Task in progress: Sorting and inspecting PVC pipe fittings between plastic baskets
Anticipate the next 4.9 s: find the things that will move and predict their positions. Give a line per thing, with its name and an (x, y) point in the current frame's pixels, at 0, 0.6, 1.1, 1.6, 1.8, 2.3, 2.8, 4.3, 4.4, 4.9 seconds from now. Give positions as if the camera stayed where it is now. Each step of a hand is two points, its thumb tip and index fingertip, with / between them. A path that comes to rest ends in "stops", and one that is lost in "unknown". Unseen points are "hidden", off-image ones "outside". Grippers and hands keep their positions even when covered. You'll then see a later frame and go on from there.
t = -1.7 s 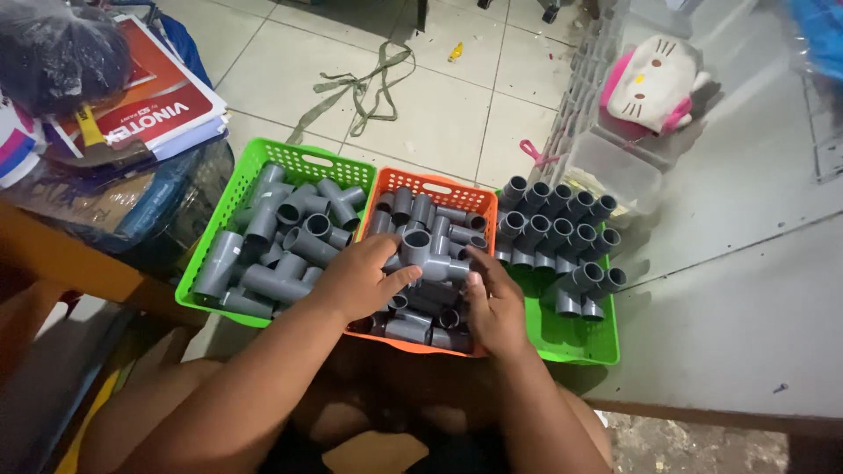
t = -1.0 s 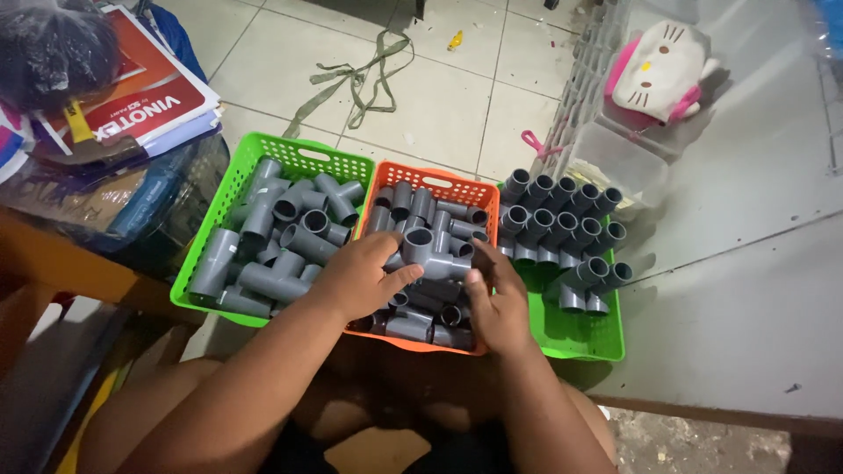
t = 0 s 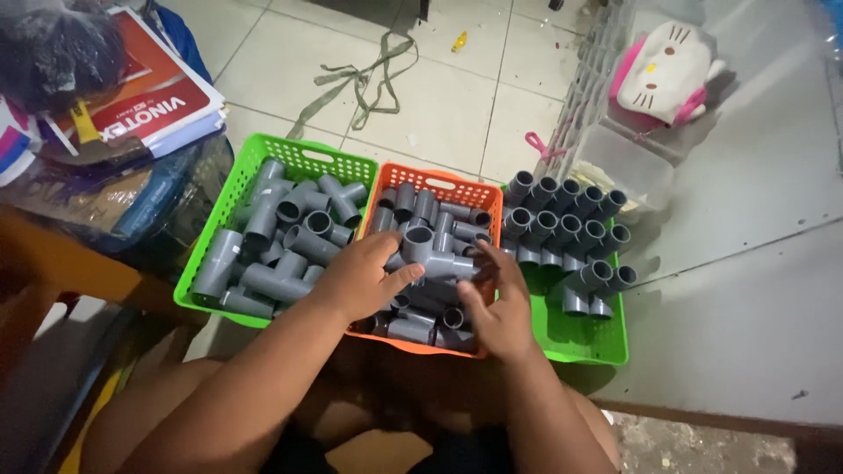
gray PVC tee fitting: (420, 254) (421, 256) (422, 258) (421, 253) (419, 252) (427, 270) (429, 256) (419, 291) (420, 293) (429, 277)
left hand: (421, 269)/(402, 251) (423, 272)/(404, 251) (425, 273)/(406, 253) (424, 270)/(408, 242) (422, 264)/(402, 244) (406, 275)/(425, 246) (419, 272)/(409, 240) (414, 270)/(410, 250) (414, 273)/(408, 251) (413, 265)/(416, 251)
right hand: (468, 280)/(479, 241) (463, 281)/(474, 243) (471, 277)/(478, 246) (463, 278)/(468, 255) (469, 275)/(472, 255) (473, 265)/(471, 252) (472, 268)/(471, 248) (481, 274)/(460, 264) (482, 272)/(462, 262) (480, 270)/(470, 255)

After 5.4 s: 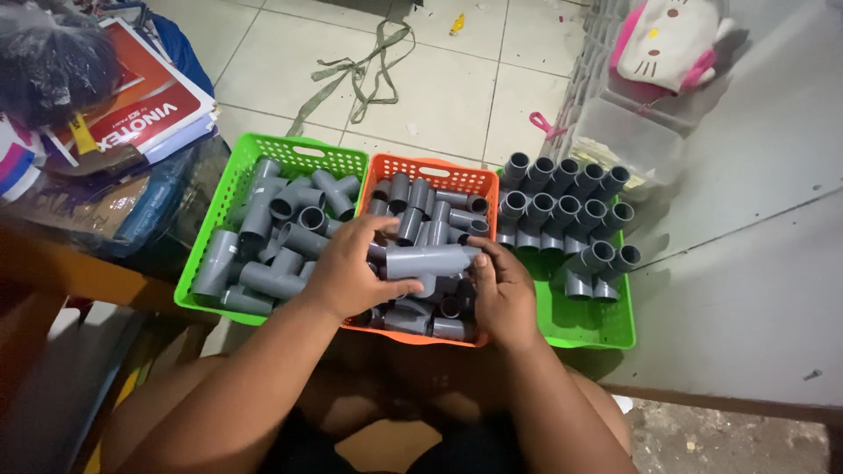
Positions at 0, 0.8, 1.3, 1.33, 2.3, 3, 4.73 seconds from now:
gray PVC tee fitting: (423, 263) (423, 255) (427, 261) (427, 259) (415, 260) (412, 260) (305, 278)
left hand: (419, 286)/(394, 222) (414, 276)/(403, 257) (418, 284)/(415, 267) (419, 283)/(418, 269) (396, 250)/(387, 249) (394, 284)/(381, 251) outside/(220, 460)
right hand: (482, 258)/(467, 245) (473, 257)/(466, 243) (480, 255)/(473, 241) (481, 256)/(475, 241) (471, 259)/(463, 245) (463, 266)/(459, 252) (383, 263)/(396, 243)

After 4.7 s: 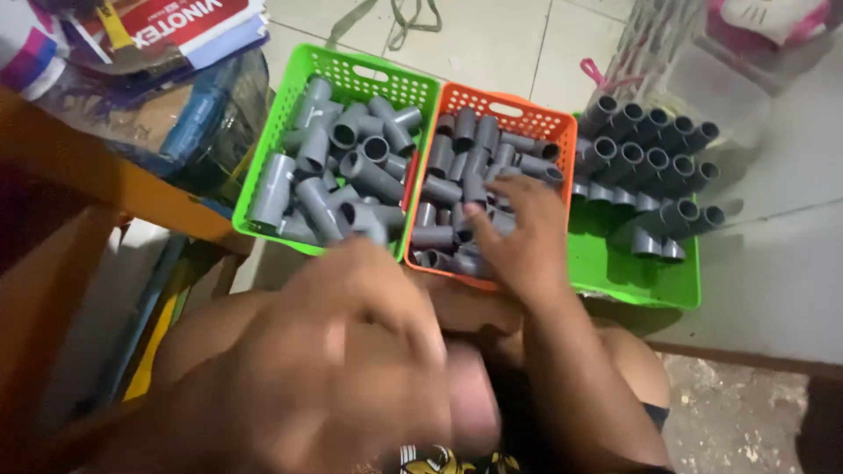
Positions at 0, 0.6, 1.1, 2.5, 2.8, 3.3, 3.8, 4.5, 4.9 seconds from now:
gray PVC tee fitting: (652, 230) (652, 230) (670, 227) (621, 247) (616, 249) (567, 221) (493, 220) (491, 222) (489, 214)
short gray PVC pipe: (682, 212) (682, 212) (681, 206) hidden hidden (522, 196) (445, 197) (441, 210) (439, 211)
short gray PVC pipe: hidden hidden hidden hidden hidden (616, 235) (544, 227) (538, 222) (535, 227)
right hand: (468, 206)/(485, 185) (678, 236)/(691, 226) (662, 243)/(691, 234) (613, 262)/(619, 246) (602, 262)/(607, 249) (601, 246)/(616, 218) (543, 218)/(532, 213) (524, 234)/(526, 207) (521, 229)/(521, 209)

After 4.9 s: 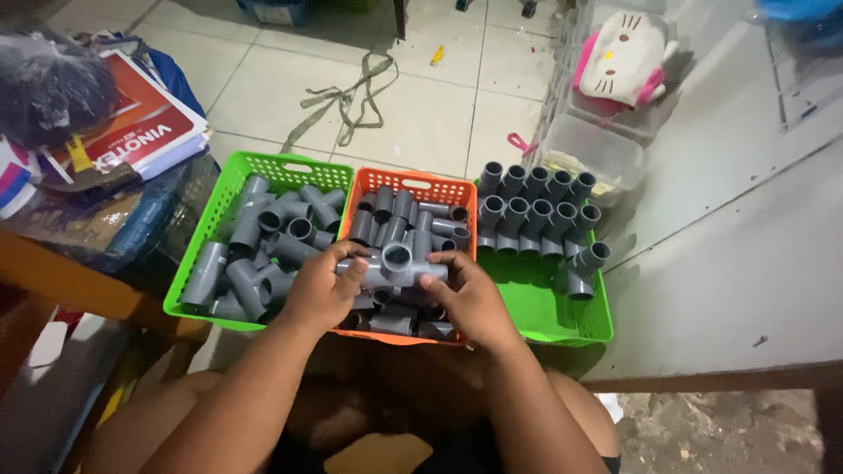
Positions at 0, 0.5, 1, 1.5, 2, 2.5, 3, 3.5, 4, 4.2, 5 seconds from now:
short gray PVC pipe: (439, 273) (442, 266) (437, 276) (437, 274) (436, 273) (435, 270) (439, 264) (437, 269) (439, 260) (440, 262) (449, 259)
left hand: (369, 257)/(364, 253) (382, 266)/(368, 251) (378, 270)/(370, 254) (386, 277)/(374, 254) (374, 264)/(368, 255) stops
right hand: (425, 276)/(427, 258) (436, 279)/(435, 259) (429, 271)/(425, 257) (424, 289)/(432, 266) (436, 283)/(436, 259) (437, 277)/(438, 255) (443, 268)/(446, 249) (430, 276)/(431, 259) (445, 270)/(449, 255) (444, 271)/(448, 258) (457, 262)/(469, 253)

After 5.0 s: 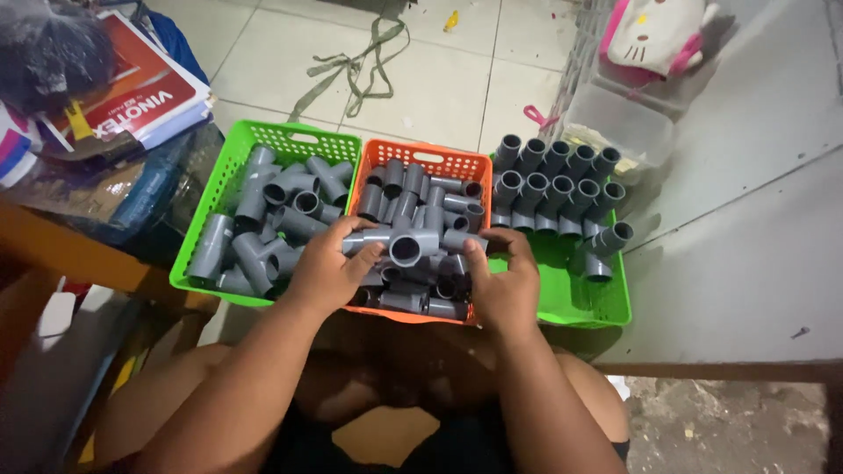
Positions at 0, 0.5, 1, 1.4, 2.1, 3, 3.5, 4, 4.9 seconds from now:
short gray PVC pipe: (356, 242) (360, 249) (409, 215) (393, 223) (363, 239) stops
left hand: (383, 246)/(373, 230) (385, 246)/(377, 240) (417, 264)/(402, 200) (432, 270)/(427, 220) (390, 227)/(390, 218) (388, 224)/(387, 229) (391, 225)/(389, 225) (390, 228)/(389, 228) (406, 253)/(391, 217)
right hand: (470, 244)/(483, 235) (436, 282)/(439, 238) (420, 288)/(425, 242) (420, 274)/(432, 242) (429, 270)/(437, 247) stops

